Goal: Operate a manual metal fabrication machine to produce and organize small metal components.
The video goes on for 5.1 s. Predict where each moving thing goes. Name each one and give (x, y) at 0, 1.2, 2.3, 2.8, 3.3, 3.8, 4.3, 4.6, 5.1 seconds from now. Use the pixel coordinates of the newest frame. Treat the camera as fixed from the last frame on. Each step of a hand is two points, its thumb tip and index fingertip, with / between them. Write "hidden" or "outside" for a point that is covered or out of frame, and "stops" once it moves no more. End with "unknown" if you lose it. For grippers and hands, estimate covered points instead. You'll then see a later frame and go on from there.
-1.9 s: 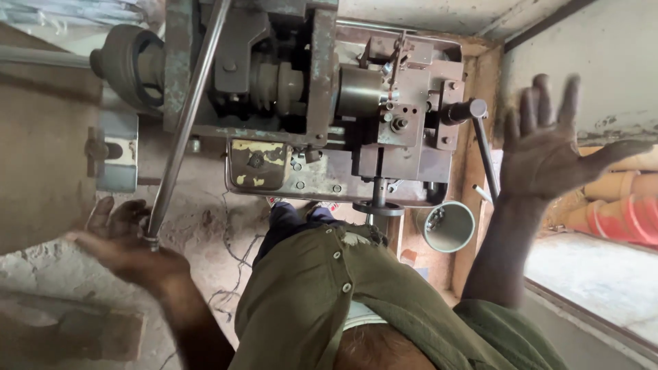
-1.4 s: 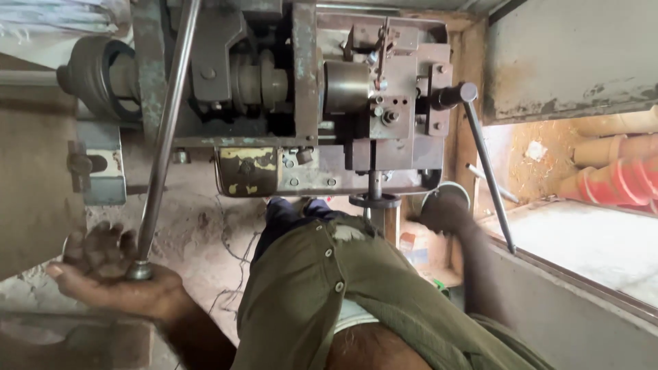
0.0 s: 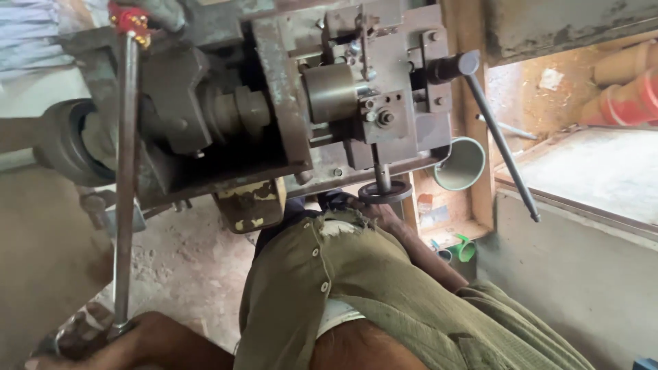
left hand: (91, 324)/(47, 350) (76, 323)/(46, 329) (73, 337)/(38, 327) (113, 298)/(65, 336) (94, 321)/(49, 349) (86, 320)/(42, 332) (91, 316)/(44, 335) (92, 319)/(48, 335) (94, 322)/(51, 335)
right hand: (351, 203)/(354, 201) (433, 178)/(406, 196) (362, 191)/(363, 196) (372, 200)/(363, 197) (372, 209)/(371, 205) (389, 192)/(379, 194) (435, 180)/(401, 191) (434, 179)/(401, 189) (361, 202)/(365, 200)

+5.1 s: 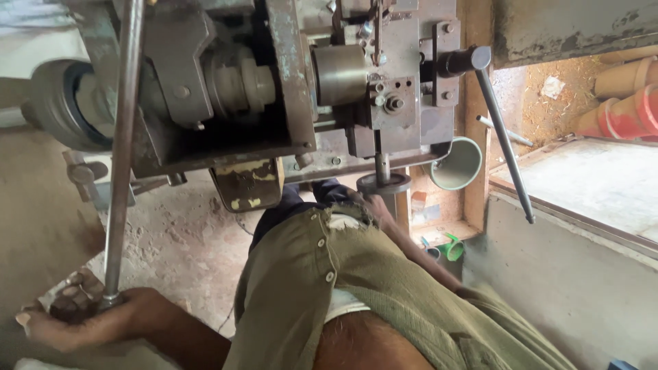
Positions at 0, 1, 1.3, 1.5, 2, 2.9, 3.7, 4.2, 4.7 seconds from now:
left hand: (78, 300)/(31, 311) (36, 323)/(23, 298) (58, 316)/(23, 306) (67, 299)/(17, 312) (72, 295)/(20, 313) (71, 296)/(21, 310) (70, 286)/(9, 313) (76, 285)/(14, 311) (77, 291)/(16, 310)
right hand: (358, 193)/(361, 191) (383, 202)/(382, 194) (367, 203)/(368, 194) (415, 177)/(390, 186) (427, 172)/(393, 180) (366, 201)/(361, 195) (369, 197)/(364, 194) (426, 174)/(394, 179) (423, 176)/(392, 188)

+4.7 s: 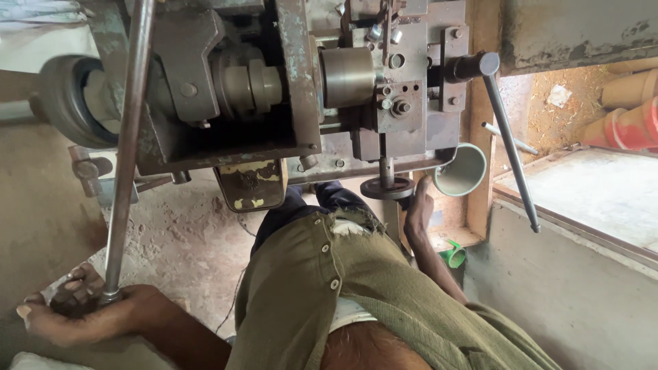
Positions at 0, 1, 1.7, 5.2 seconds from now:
left hand: (88, 287)/(29, 304) (79, 283)/(21, 306) (79, 289)/(30, 303) (112, 324)/(89, 353)
right hand: (431, 181)/(399, 193) (379, 196)/(368, 191) (427, 182)/(401, 187) (366, 194)/(364, 180)

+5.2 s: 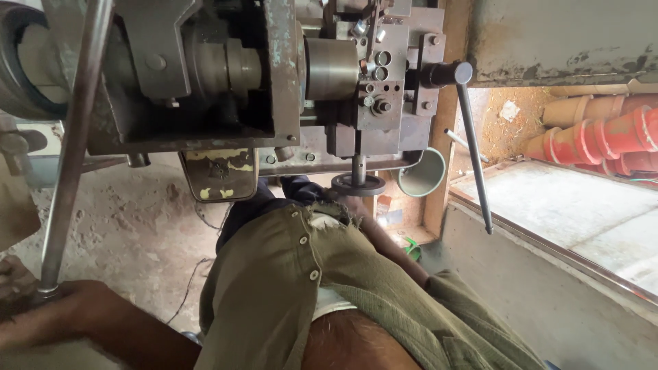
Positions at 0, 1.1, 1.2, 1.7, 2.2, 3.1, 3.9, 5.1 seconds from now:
long steel lever: (76, 132) (86, 134) (89, 136) (86, 138) (93, 139) (101, 139) (96, 137) (95, 138)
left hand: (47, 339)/outside (47, 303)/(11, 319) (45, 300)/(7, 314) (41, 293)/outside (54, 293)/(18, 327) (78, 293)/(22, 335) (35, 297)/outside (58, 291)/(9, 337)
right hand: (338, 199)/(337, 185) (351, 198)/(347, 191) (348, 209)/(346, 197) (405, 182)/(375, 185) (406, 183)/(373, 188) (346, 195)/(353, 201) (404, 187)/(380, 192) (377, 208)/(370, 212)

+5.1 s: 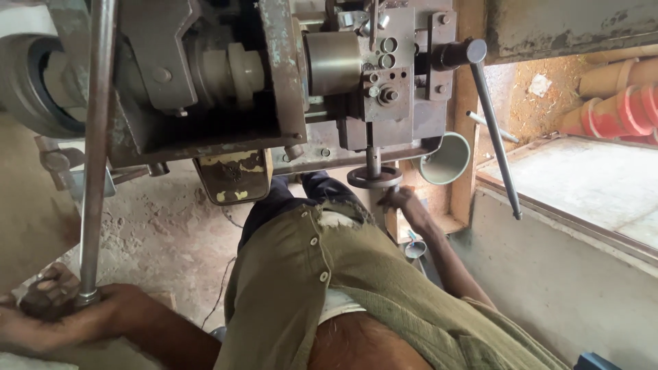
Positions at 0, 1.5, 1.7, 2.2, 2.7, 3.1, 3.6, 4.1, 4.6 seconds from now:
long steel lever: (97, 139) (98, 140) (97, 140) (98, 138) (113, 140) (101, 138) (85, 141) stops
dark metal handwheel: (374, 177) (375, 177) (374, 177) (376, 175) (375, 176) (374, 177) (349, 176) (350, 173) (357, 173)
left hand: (74, 285)/(32, 328) (60, 287)/(7, 318) (61, 287)/(11, 319) (67, 287)/(19, 318) (69, 284)/(26, 313) (48, 289)/(0, 308) (95, 293)/(66, 303) (100, 284)/(71, 298) (76, 292)/(45, 312)
right hand: (387, 193)/(381, 199) (419, 169)/(387, 174) (419, 167)/(385, 174) (376, 180)/(371, 178) (367, 183)/(355, 178) (388, 186)/(385, 172) (405, 165)/(378, 169) (411, 164)/(378, 169) (343, 180)/(346, 175)

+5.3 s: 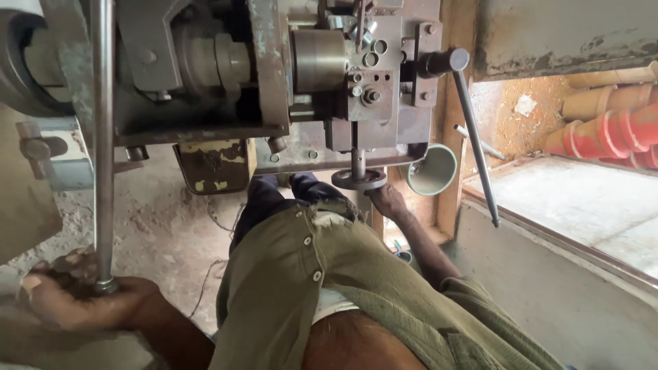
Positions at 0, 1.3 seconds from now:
long steel lever: (104, 125) (240, 103)
dark metal handwheel: (359, 179) (439, 166)
left hand: (81, 267)/(33, 280) (307, 127)/(285, 103)
right hand: (368, 194)/(371, 185) (341, 280)/(341, 275)

